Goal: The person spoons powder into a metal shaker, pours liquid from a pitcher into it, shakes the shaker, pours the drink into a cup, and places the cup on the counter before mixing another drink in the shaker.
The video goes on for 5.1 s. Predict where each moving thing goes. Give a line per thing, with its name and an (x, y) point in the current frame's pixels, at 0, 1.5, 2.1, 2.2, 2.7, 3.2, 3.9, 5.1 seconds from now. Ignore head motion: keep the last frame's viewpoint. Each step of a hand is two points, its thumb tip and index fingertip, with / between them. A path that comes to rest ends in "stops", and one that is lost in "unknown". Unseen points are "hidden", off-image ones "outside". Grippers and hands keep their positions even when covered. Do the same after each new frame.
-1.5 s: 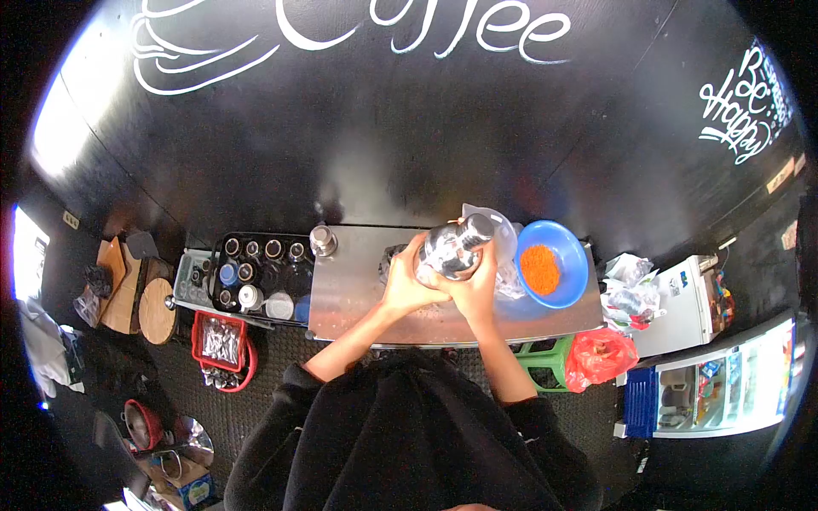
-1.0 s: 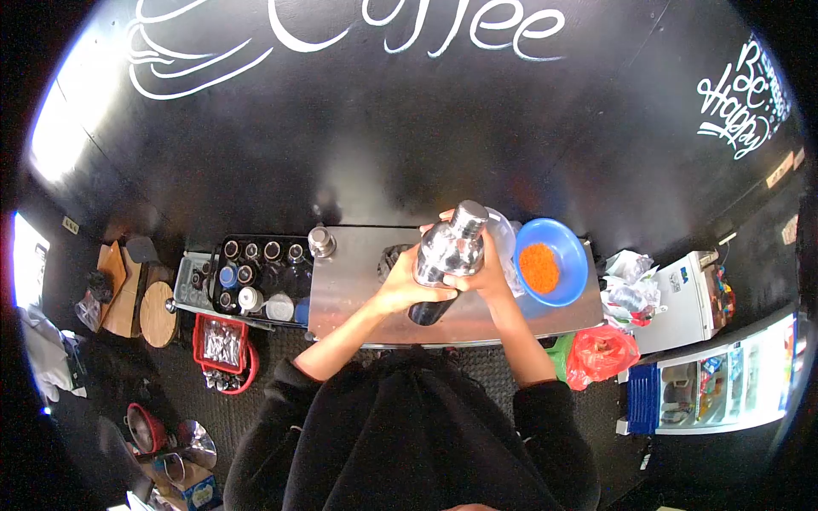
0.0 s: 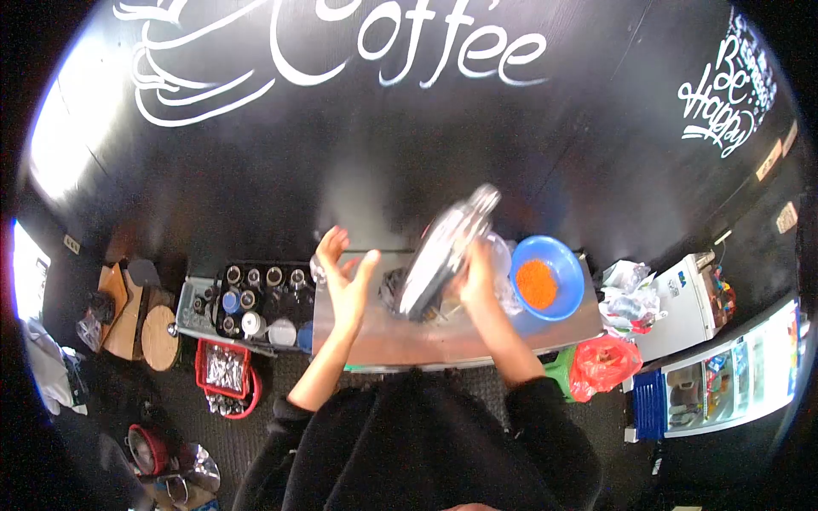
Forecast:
steel cocktail shaker body: (432, 272) (430, 245) (462, 285) (466, 290) (433, 261) (421, 219) (394, 250) (414, 254)
domed steel shaker lid: (473, 215) (457, 202) (481, 226) (485, 232) (460, 215) (472, 184) (442, 186) (458, 201)
left hand: (380, 258)/(336, 229) (436, 285)/(429, 243) (472, 315)/(467, 281) (479, 318)/(471, 285) (453, 288)/(413, 237) (306, 246)/(283, 216) (309, 225)/(299, 197) (347, 225)/(347, 204)
right hand: (474, 227)/(470, 217) (441, 235)/(466, 192) (472, 271)/(472, 202) (475, 278)/(478, 208) (426, 262)/(470, 204) (449, 213)/(440, 200) (437, 219)/(427, 190) (453, 218)/(442, 213)

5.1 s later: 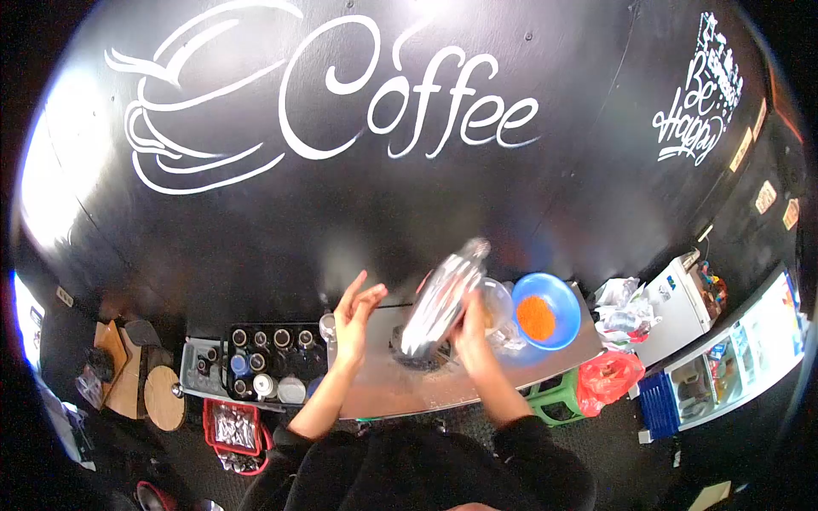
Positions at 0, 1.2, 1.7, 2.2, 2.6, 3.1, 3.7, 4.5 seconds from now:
steel cocktail shaker body: (433, 316) (452, 323) (478, 327) (476, 366) (482, 299) (480, 291) (468, 354) (461, 344)
domed steel shaker lid: (468, 263) (482, 273) (498, 266) (473, 298) (505, 246) (500, 235) (448, 282) (454, 279)
left hand: (369, 295)/(365, 274) (457, 350)/(446, 305) (488, 378)/(451, 308) (363, 309)/(345, 287) (380, 301)/(360, 278) (394, 307)/(377, 279) (395, 310)/(388, 287) (409, 328)/(416, 311)
right hand: (467, 280)/(453, 275) (460, 315)/(482, 271) (494, 307)/(505, 263) (507, 297)/(483, 288) (500, 276)/(478, 272) (498, 264)/(472, 264) (483, 281)/(456, 281) (458, 322)/(464, 269)

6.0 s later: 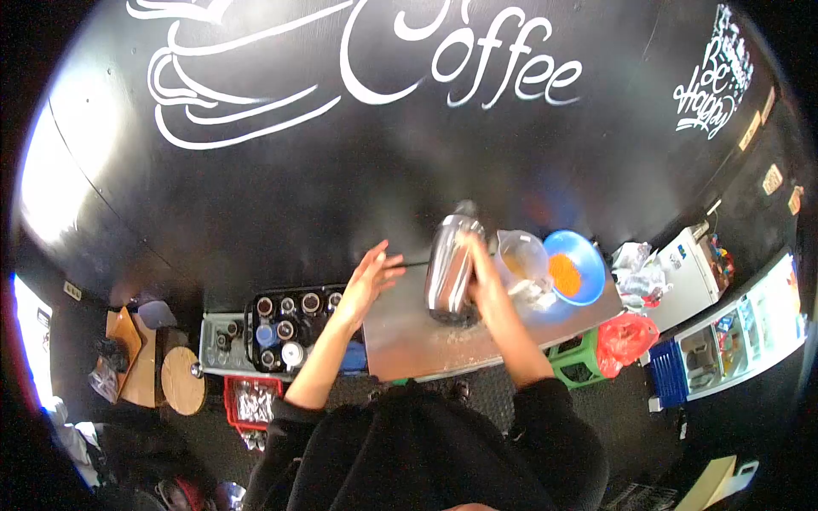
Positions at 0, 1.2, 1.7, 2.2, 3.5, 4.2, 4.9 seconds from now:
steel cocktail shaker body: (450, 278) (429, 303) (411, 314) stops
domed steel shaker lid: (463, 222) (435, 256) (416, 297) (410, 310) stops
black mug with white interior: (335, 301) (335, 301) (335, 301) (335, 301) (339, 303) (322, 316) (345, 326)
left hand: (379, 252)/(386, 242) (444, 321)/(428, 280) (427, 330)/(408, 305) (412, 334)/(398, 309) (318, 381)/(310, 368) (321, 362)/(308, 342) (355, 352)/(341, 305)
right hand: (458, 248)/(448, 246) (425, 301)/(441, 249) (404, 322)/(418, 282) (398, 328)/(413, 296) (342, 324)/(345, 315) (329, 323)/(336, 330) (373, 334)/(369, 340)

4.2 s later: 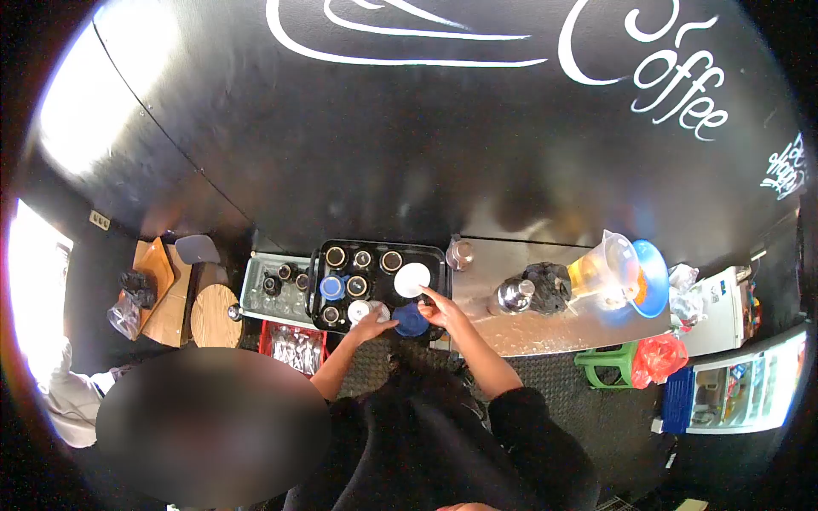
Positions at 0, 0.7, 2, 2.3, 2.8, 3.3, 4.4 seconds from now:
steel cocktail shaker body: (506, 298) (506, 298) (560, 294) (581, 294) (599, 307) (612, 343) (627, 354)
domed steel shaker lid: (520, 291) (520, 291) (581, 287) (606, 285) (619, 294) (634, 320) (656, 316)
black mug with white interior: (412, 280) (461, 303) (504, 313) (518, 320) stops
left hand: (397, 328)/(381, 302) (468, 334)/(461, 279) (514, 333)/(489, 298) (575, 330)/(565, 274) (604, 333)/(600, 291) (621, 364)/(624, 332) (616, 376)/(626, 328)
right hand: (418, 288)/(423, 296) (487, 316)/(478, 320) (560, 309)/(584, 279) (584, 309)/(606, 281) (603, 326)/(621, 287) (625, 354)/(627, 308) (669, 359)/(658, 315)

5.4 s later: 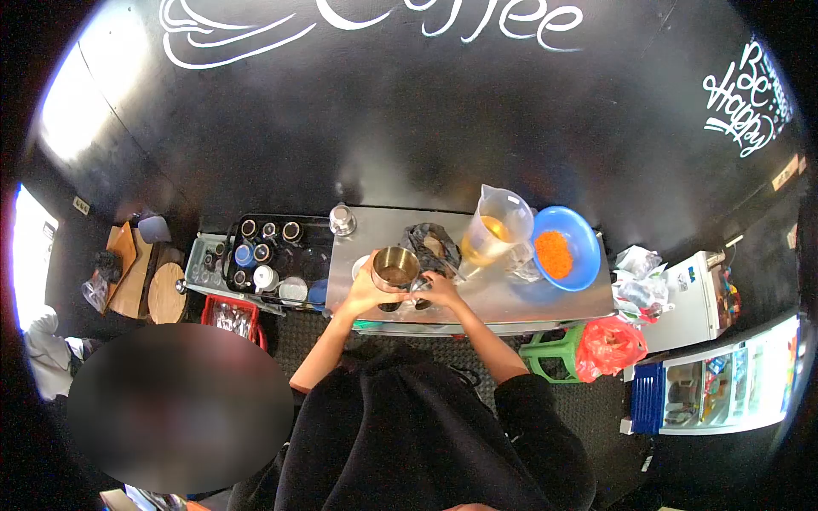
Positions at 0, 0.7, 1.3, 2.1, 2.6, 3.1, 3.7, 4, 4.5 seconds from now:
domed steel shaker lid: (423, 286) (424, 272) (422, 270) (418, 267) (418, 267) (418, 267) hidden hidden hidden
left hand: (408, 298)/(398, 256) (399, 293)/(388, 255) (407, 302)/(392, 260) (370, 300)/(354, 275) (371, 298)/(354, 270) (367, 294)/(353, 269) stops
right hand: (410, 296)/(422, 274) (420, 278)/(427, 259) (394, 299)/(412, 261) (398, 307)/(412, 270) (403, 308)/(413, 271) stops

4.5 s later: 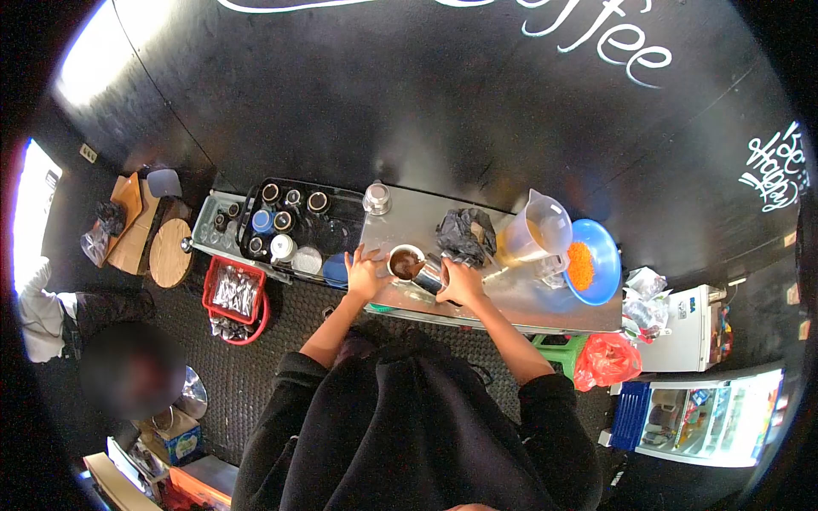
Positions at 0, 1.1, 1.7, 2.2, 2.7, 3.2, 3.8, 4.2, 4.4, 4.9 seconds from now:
steel cocktail shaker body: (435, 276) (434, 275) (429, 268) (430, 269) (429, 270) (435, 242) (427, 224) stops
right hand: (439, 298)/(444, 265) (439, 296)/(444, 269) (437, 292)/(441, 264) (438, 290)/(444, 263) (438, 293)/(444, 265) (433, 268)/(447, 223) (415, 238)/(440, 213) (420, 247)/(440, 228) (426, 264)/(431, 253) (424, 275)/(427, 271)

